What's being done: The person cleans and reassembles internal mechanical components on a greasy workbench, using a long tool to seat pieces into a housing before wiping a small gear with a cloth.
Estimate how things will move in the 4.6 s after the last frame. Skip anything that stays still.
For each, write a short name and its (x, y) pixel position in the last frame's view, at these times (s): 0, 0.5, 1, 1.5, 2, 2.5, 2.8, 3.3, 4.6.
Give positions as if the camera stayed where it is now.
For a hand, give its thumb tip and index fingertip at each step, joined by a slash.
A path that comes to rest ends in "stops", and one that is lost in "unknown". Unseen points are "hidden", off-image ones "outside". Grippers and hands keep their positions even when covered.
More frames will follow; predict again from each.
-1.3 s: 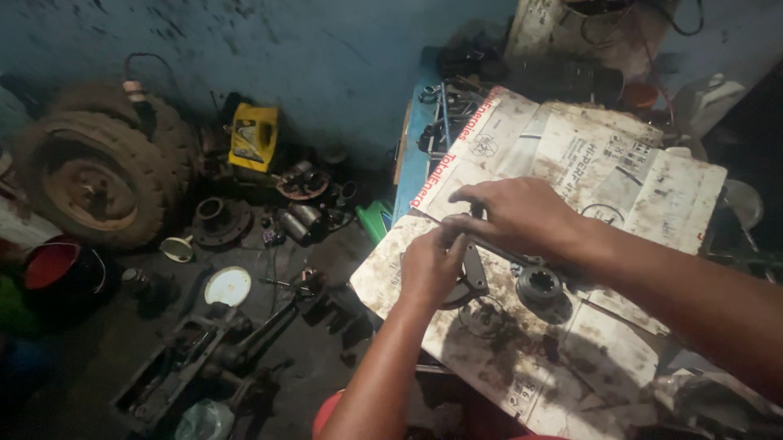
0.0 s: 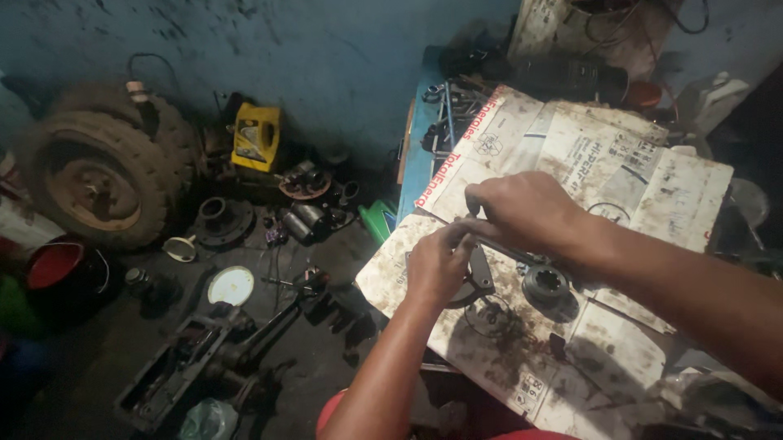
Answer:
right hand: (468, 229)/(484, 211) (467, 234)/(475, 222) (469, 231)/(472, 224) (471, 232)/(476, 224) (461, 225)/(487, 219) (470, 235)/(480, 224) (463, 229)/(474, 214) stops

